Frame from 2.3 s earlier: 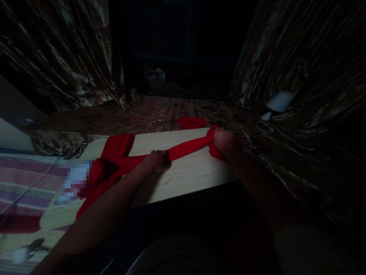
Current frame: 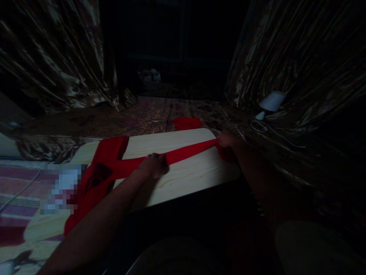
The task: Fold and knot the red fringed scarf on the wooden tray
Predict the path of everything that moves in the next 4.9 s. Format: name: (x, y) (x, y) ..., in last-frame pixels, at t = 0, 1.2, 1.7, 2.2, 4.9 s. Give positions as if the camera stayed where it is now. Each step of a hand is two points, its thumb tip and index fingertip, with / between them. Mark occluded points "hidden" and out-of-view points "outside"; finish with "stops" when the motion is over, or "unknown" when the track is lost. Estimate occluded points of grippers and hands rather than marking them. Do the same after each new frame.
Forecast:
left hand: (168, 167)/(165, 154) (163, 162)/(161, 151) (166, 165)/(163, 153) (151, 160)/(146, 158) unknown
right hand: (218, 145)/(218, 145) (232, 145)/(231, 145) (222, 151)/(217, 146) (203, 149)/(201, 148) (227, 142)/(228, 146)

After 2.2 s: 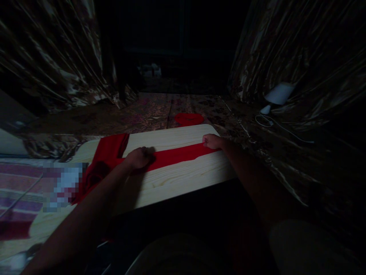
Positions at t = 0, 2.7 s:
right hand: (205, 146)/(203, 144) (231, 139)/(232, 142)

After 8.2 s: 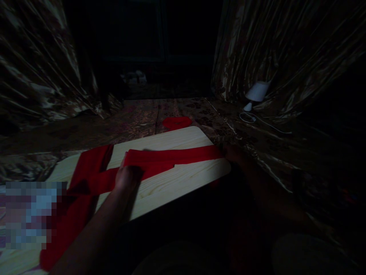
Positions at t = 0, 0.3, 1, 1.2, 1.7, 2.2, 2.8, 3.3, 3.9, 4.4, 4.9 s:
red fringed scarf: (163, 159) (163, 159) (163, 158) (163, 158) (163, 158) (164, 159) (164, 159) (162, 162) (145, 161) (149, 168) (154, 166)
left hand: (138, 164)/(130, 154) (139, 165)/(132, 155) (139, 167)/(130, 153) (139, 167)/(129, 153) (139, 166)/(129, 152) (138, 162)/(127, 153) (139, 164)/(131, 154) (136, 170)/(131, 156) (92, 181)/(91, 161) (131, 178)/(128, 161) (145, 174)/(146, 162)
right hand: (224, 155)/(222, 153) (202, 158)/(202, 157) (206, 151)/(203, 147) (208, 151)/(204, 146) (209, 152)/(205, 147) (216, 155)/(214, 154) (215, 146)/(218, 151) (198, 155)/(199, 152) (180, 149)/(179, 147) (178, 156)/(178, 154) (196, 149)/(199, 148)

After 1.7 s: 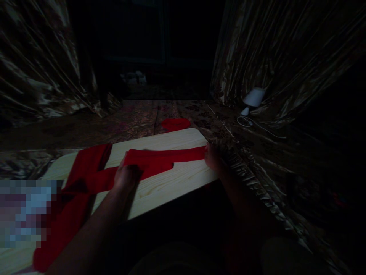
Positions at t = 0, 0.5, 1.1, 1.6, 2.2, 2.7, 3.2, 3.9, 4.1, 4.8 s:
red fringed scarf: (162, 158) (163, 160) (163, 160) (161, 162) (144, 161) (148, 168) (153, 166) (153, 163) (156, 161) (156, 162)
left hand: (138, 166)/(128, 152) (138, 162)/(127, 152) (138, 164)/(130, 153) (135, 169)/(131, 155) (91, 180)/(91, 159) (129, 178)/(127, 161) (144, 174)/(145, 162) (152, 169)/(143, 149) (149, 167)/(142, 148) (131, 173)/(131, 159)
right hand: (208, 154)/(204, 149) (214, 156)/(212, 155) (213, 148)/(216, 153) (197, 156)/(197, 153) (179, 150)/(178, 148) (177, 157)/(177, 155) (195, 150)/(197, 150) (144, 156)/(141, 155) (143, 154)/(142, 153) (187, 157)/(187, 156)

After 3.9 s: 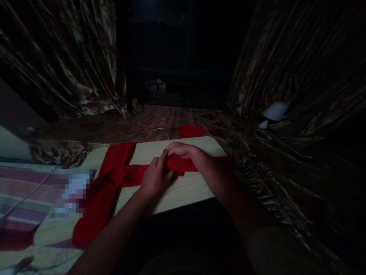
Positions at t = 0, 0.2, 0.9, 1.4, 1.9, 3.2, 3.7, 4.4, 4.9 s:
left hand: (174, 171)/(168, 151) (171, 168)/(167, 150) (154, 172)/(155, 159) (126, 175)/(128, 164) (150, 174)/(148, 155) (166, 170)/(167, 160) (167, 171)/(166, 160) stops
right hand: (168, 158)/(165, 157) (168, 156)/(166, 155) (206, 164)/(205, 164) (198, 163)/(200, 163) (194, 164)/(195, 162) (232, 157)/(230, 159) (225, 175)/(224, 176) (226, 166)/(225, 166) (226, 166)/(224, 163)

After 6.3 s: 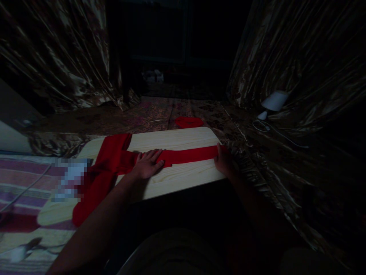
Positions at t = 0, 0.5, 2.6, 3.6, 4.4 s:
right hand: (216, 157)/(219, 145) (221, 148)/(220, 140) (230, 150)/(227, 145) (207, 148)/(203, 148) (209, 144)/(207, 144)

